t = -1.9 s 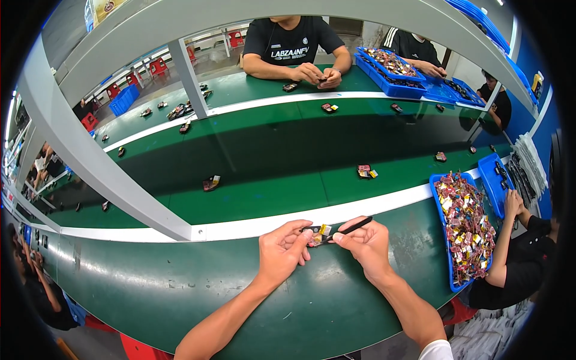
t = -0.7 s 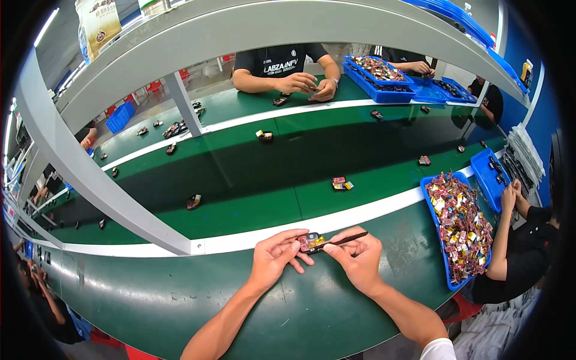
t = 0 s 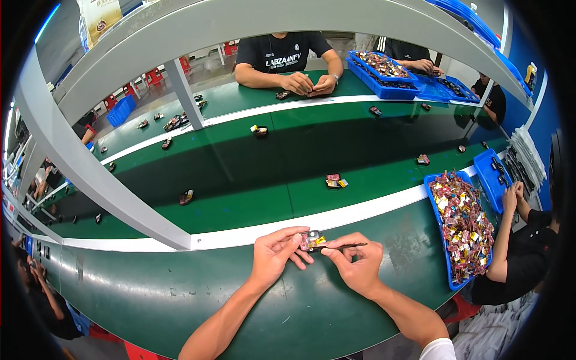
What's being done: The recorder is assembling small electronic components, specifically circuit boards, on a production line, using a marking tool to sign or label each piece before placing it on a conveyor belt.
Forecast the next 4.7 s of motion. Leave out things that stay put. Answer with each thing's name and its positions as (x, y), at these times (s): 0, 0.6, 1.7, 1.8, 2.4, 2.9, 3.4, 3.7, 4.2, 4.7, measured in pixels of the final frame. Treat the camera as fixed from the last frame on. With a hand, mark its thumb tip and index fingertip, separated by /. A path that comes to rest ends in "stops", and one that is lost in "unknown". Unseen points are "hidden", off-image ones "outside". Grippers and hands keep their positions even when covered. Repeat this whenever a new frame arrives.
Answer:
black tweezers: (342, 247) (339, 246) (333, 260) (333, 260) (332, 263) (328, 264) (338, 245) (338, 246) (336, 247) (342, 227)
small circuit board assembly in black casing: (311, 240) (310, 242) (311, 245) (311, 245) (310, 246) (309, 247) (225, 185) (218, 192) stops
small circuit board assembly in black casing: (335, 182) (335, 182) (335, 182) (335, 182) (335, 182) (335, 182) (335, 182) (335, 182) (281, 194) (306, 231)
left hand: (300, 235)/(308, 229) (298, 235)/(308, 231) (304, 239)/(309, 232) (304, 239)/(309, 232) (306, 241)/(309, 234) (306, 241)/(308, 235) (234, 182)/(231, 178) (271, 182)/(270, 177) (266, 191)/(260, 188) (290, 223)/(291, 222)
right hand: (327, 247)/(331, 244) (326, 248)/(332, 244) (322, 257)/(321, 258) (322, 256)/(321, 257) (320, 258)/(318, 260) (318, 258)/(316, 259) (329, 241)/(334, 237) (325, 244)/(330, 241) (323, 243)/(328, 240) (334, 234)/(339, 226)

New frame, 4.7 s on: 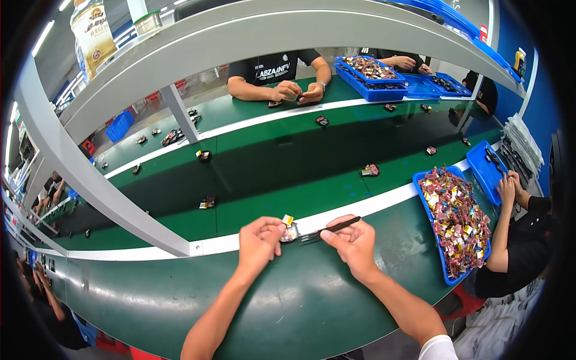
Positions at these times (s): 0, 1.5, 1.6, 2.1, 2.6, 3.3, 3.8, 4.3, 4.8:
black tweezers: (331, 229) (333, 234) (333, 233) (331, 236) (330, 237) (334, 235) (332, 239) stops
small circuit board assembly in black casing: (288, 231) (288, 241) (288, 240) (289, 241) (290, 243) (297, 240) stops
left hand: (283, 227)/(283, 226) (297, 241)/(296, 235) (296, 242)/(295, 236) (295, 243)/(295, 238) (294, 243)/(293, 239) (293, 241)/(300, 233) stops
right hand: (324, 235)/(328, 227) (324, 241)/(328, 235) (324, 240)/(328, 235) (324, 241)/(327, 237) (323, 243)/(326, 238) (323, 242)/(328, 234) (322, 247)/(327, 238) stops

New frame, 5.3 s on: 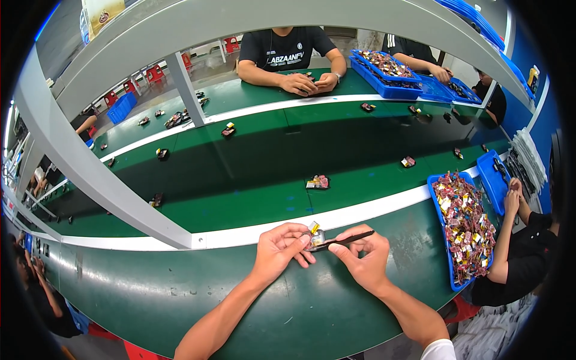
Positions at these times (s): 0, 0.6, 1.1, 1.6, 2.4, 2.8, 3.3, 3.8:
black tweezers: (346, 240) (343, 263) (340, 263) (345, 248) (338, 252) (338, 247) (348, 230) (342, 238)
small circuit board assembly in black casing: (315, 238) (313, 242) (311, 243) (227, 182) (209, 191) stops
small circuit board assembly in black casing: (319, 183) (319, 183) (319, 183) (319, 183) (285, 192) (273, 198) (310, 241) (311, 244)
left hand: (306, 238)/(310, 230) (316, 244)/(312, 236) (312, 244)/(308, 236) (238, 181)/(233, 183) (280, 192)/(280, 183) (264, 190)/(262, 188) (302, 234)/(301, 232) (306, 239)/(305, 236)
right hand: (333, 244)/(340, 238) (327, 257)/(327, 258) (325, 257)/(325, 259) (332, 244)/(337, 242) (325, 248)/(330, 246) (326, 247)/(331, 243) (340, 234)/(346, 227) (333, 242)/(339, 236)

